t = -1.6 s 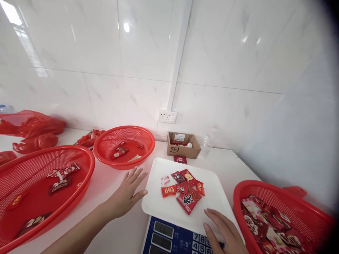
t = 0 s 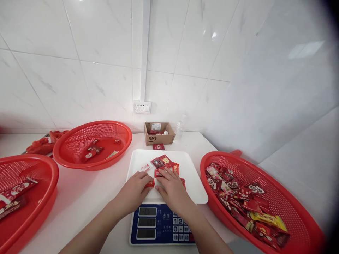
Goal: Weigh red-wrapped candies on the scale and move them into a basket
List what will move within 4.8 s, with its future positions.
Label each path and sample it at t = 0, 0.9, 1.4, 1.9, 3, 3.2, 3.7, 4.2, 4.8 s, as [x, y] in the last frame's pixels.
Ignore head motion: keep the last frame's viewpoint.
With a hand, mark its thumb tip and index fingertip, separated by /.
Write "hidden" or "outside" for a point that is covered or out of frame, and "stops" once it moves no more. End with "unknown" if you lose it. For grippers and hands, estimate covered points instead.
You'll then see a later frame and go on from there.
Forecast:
large red packet with black lettering: [183, 183] [183, 183] [183, 183] [183, 183] [183, 183] [183, 183] [171, 181] [177, 177] [172, 166]
orange-red candy with gold lettering: [150, 183] [144, 174] [145, 183] [145, 184] [147, 175] stops
orange-red candy with gold lettering: [176, 168] [175, 169] hidden hidden [160, 164] stops
small dark red candy: [158, 173] [160, 184] stops
red packet with gold figure: [166, 161] [166, 161] [165, 166] [161, 162] [149, 189] [148, 186] [147, 191] [147, 187] [148, 186]
left hand: [149, 185]/[154, 186] [145, 175]/[146, 174] [146, 181]/[150, 179] [147, 182]/[150, 179] [150, 184]/[148, 193] [149, 186]/[143, 193] [143, 186]/[145, 184] [143, 182]/[149, 174] [146, 185]/[153, 178]
right hand: [157, 185]/[155, 180] [173, 171]/[171, 164] [169, 169]/[166, 162] [167, 167]/[163, 167] [145, 193]/[150, 198] [166, 187]/[165, 186] [172, 185]/[166, 177] [178, 183]/[176, 176] [166, 186]/[162, 180]

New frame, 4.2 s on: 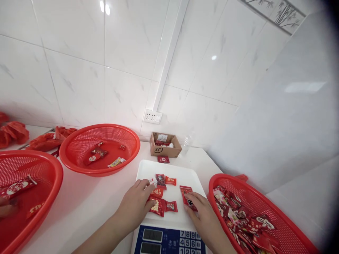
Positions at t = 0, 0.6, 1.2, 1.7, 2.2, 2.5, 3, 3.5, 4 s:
large red packet with black lettering: [188, 198] [184, 186] [184, 186] [184, 186] [184, 186] [184, 186] [183, 188] [180, 189] [173, 198]
orange-red candy with gold lettering: [171, 181] [171, 181] [171, 181] [171, 181] [171, 181] [171, 181] [171, 181] [170, 184] [170, 190]
small dark red candy: [171, 206] [170, 205] [169, 195] [169, 195] [169, 195] [169, 195] [169, 195] [168, 195] hidden
left hand: [152, 199]/[157, 190] [154, 203]/[161, 196] [156, 215]/[164, 196] [158, 217]/[164, 201] [158, 219]/[164, 205] [153, 211]/[161, 199] [154, 205]/[160, 198] [155, 205]/[160, 196] [157, 206]/[160, 190]
right hand: [188, 205]/[184, 196] [175, 207]/[169, 198] [177, 195]/[172, 185] [183, 217]/[178, 205] [181, 217]/[177, 207] [181, 203]/[179, 191] [178, 206]/[176, 192] [166, 197]/[166, 184] [169, 202]/[166, 188]

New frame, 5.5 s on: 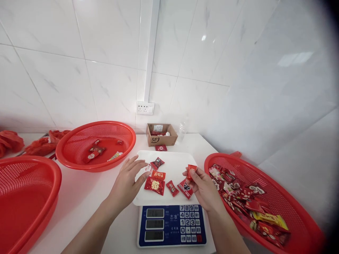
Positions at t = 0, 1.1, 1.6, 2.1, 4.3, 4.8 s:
orange-red candy with gold lettering: [192, 170] [214, 174] [190, 169] stops
left hand: [147, 172]/[148, 166] [110, 189]/[109, 177] unknown
right hand: [190, 169]/[187, 171] [205, 170]/[201, 175] [184, 187]/[182, 173] [190, 197]/[185, 183] [190, 200]/[186, 186] [189, 201]/[185, 186]

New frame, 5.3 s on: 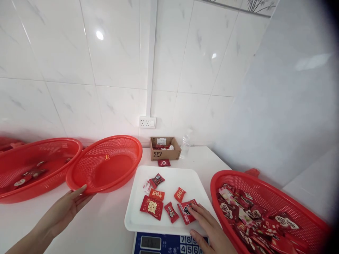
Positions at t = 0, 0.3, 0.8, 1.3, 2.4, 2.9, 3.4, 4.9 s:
dark red and grey candy: [157, 181] [157, 181] [157, 181] [157, 181] [157, 181] [160, 178] [136, 162] [132, 164]
red packet with gold figure: [151, 207] [151, 207] [154, 208] hidden [123, 166] stops
white and pink candy: [147, 187] [147, 187] [147, 187] [147, 187] [146, 185] [115, 178] stops
left hand: [90, 188]/[92, 182] [103, 189]/[104, 188] [150, 215]/[159, 203] [145, 191]/[148, 190] [143, 186]/[150, 180] [157, 182]/[160, 179] [134, 163]/[140, 164] [169, 213]/[176, 215]
right hand: [191, 229]/[188, 209] [191, 226]/[188, 207] [179, 214]/[178, 198] [180, 213]/[178, 199] [180, 214]/[179, 199] [182, 214]/[179, 199] [186, 214]/[182, 201] [189, 214]/[184, 202]

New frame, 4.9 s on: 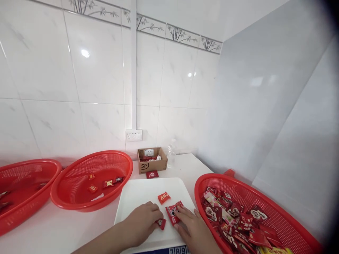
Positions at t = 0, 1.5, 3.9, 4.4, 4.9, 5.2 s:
large red packet with black lettering: [175, 212] [175, 213] hidden [162, 242] [109, 177] [94, 195]
left hand: [157, 226]/[164, 228] [114, 178]/[115, 170] unknown

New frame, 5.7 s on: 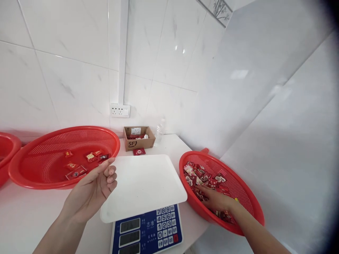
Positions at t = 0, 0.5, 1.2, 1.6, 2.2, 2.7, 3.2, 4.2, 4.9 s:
dark red packet with white label: hidden hidden [168, 180] [137, 195] [132, 191] [130, 190] [132, 190] [133, 182] [132, 184]
red patterned candy packet: hidden hidden hidden hidden [148, 195] [151, 187] [149, 186] stops
left hand: [108, 165]/[113, 158] [108, 168]/[112, 163] [132, 184]/[135, 176] [136, 190]/[135, 196] [136, 188]/[134, 192] [133, 188]/[134, 181] [132, 191]/[137, 182] [129, 193]/[140, 193] [131, 190]/[139, 183]
right hand: [202, 203]/[195, 185] [203, 194]/[192, 185] [162, 185]/[163, 187] [137, 205]/[141, 202] [137, 193]/[140, 204] [148, 185]/[144, 172] [148, 185]/[143, 174] [158, 181]/[155, 173] [189, 188]/[184, 177]

